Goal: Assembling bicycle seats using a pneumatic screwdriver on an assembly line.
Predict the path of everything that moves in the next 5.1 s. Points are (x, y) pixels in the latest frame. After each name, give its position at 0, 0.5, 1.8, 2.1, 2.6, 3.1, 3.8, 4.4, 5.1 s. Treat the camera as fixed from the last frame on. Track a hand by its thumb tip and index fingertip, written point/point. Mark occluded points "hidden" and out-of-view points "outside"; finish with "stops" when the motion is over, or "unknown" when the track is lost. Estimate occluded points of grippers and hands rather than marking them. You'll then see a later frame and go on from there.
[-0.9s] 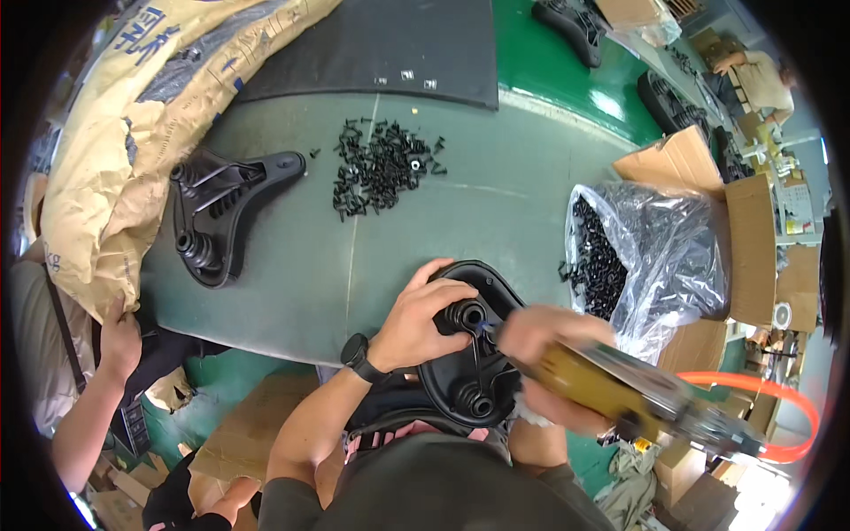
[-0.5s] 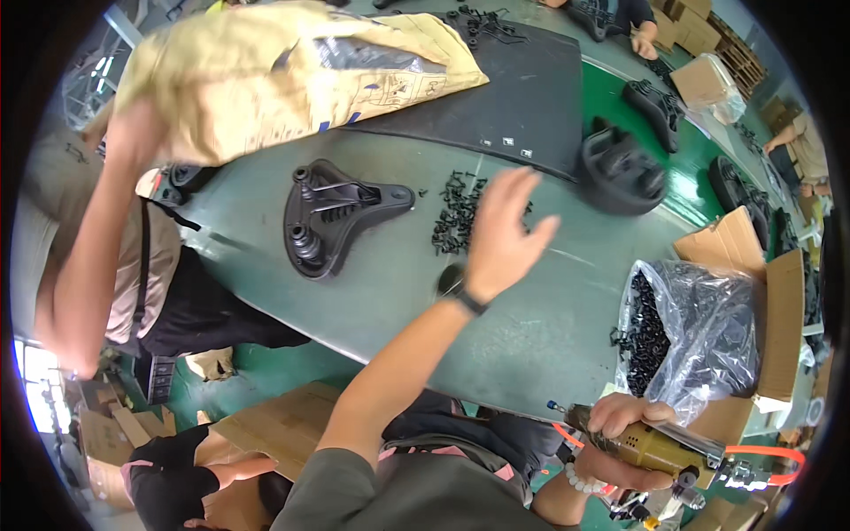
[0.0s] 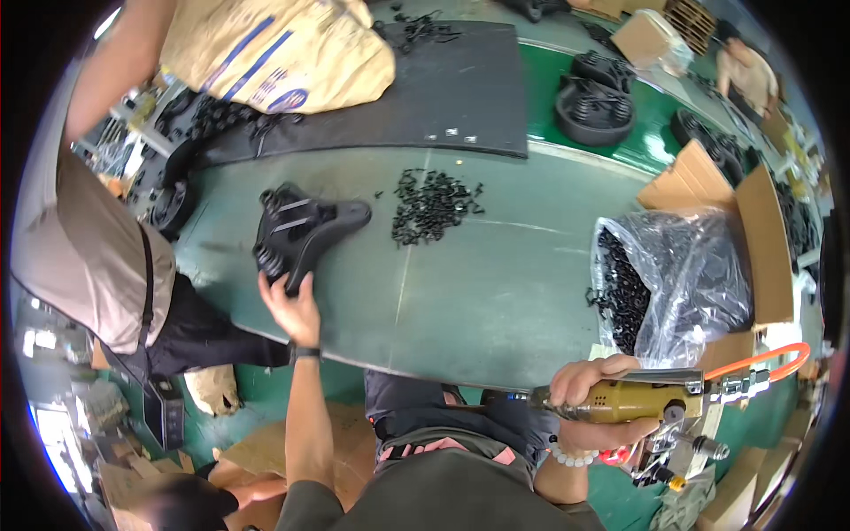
yellow pneumatic screwdriver: (627, 400) (615, 434) (597, 421) (625, 407) (556, 391) (502, 377) (503, 377) (497, 373) (590, 398)
black bicycle seat with springs: (300, 231) (503, 320) (503, 321) (503, 321) (501, 316) (498, 317) (501, 311) (504, 311) (505, 326)
small black screw: hidden hidden (461, 403) (478, 385) hidden hidden hidden hidden hidden
left hand: (307, 277)/(287, 276) (465, 383)/(461, 363) (468, 410)/(480, 396) (483, 360)/(472, 323) (488, 358)/(477, 332) (489, 357)/(480, 334) (482, 365)/(483, 328) (485, 365)/(483, 329) (428, 241)/(426, 236)
right hand: (661, 430)/(611, 361) (644, 490)/(597, 402) (635, 477)/(594, 374) (664, 458)/(627, 356) (568, 466)/(546, 348) (499, 436)/(479, 339) (511, 437)/(500, 328) (501, 427)/(486, 331) (637, 453)/(586, 353)

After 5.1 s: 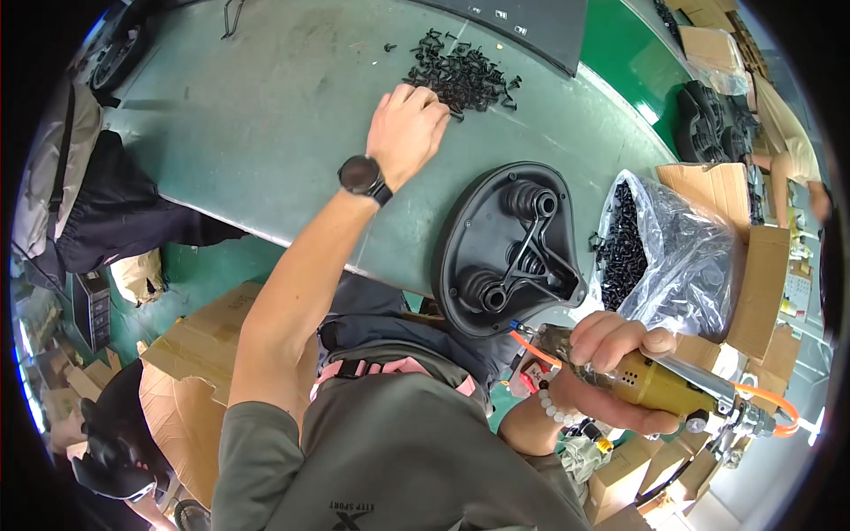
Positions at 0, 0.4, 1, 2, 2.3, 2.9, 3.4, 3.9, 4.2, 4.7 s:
yellow pneumatic screwdriver: (644, 381) (636, 384) (663, 385) (619, 267) (673, 296) (665, 365) (653, 385) (637, 393) (631, 385) (627, 364)
black bicycle seat with springs: (509, 250) (509, 250) (509, 250) (513, 260) (531, 265) (752, 143) stops
small black screw: hidden (481, 278) (516, 286) hidden hidden hidden hidden hidden hidden hidden
small black screw: hidden hidden hidden hidden hidden hidden (501, 208) (497, 293) hidden hidden
left hand: (446, 121)/(444, 114) (464, 268)/(478, 279) (490, 244)/(502, 198) (496, 253)/(520, 207) (501, 253)/(526, 213) (517, 117)/(522, 102) (498, 217)/(506, 199) (496, 306)/(506, 290) (480, 303)/(495, 293) (472, 311)/(482, 312)
right hand: (665, 443)/(666, 338) (647, 455)/(667, 333) (669, 449)/(690, 339) (618, 293)/(585, 203) (673, 349)/(648, 227) (675, 404)/(658, 325) (654, 417)/(645, 335) (634, 429)/(638, 344) (633, 415)/(619, 330) (623, 382)/(601, 317)

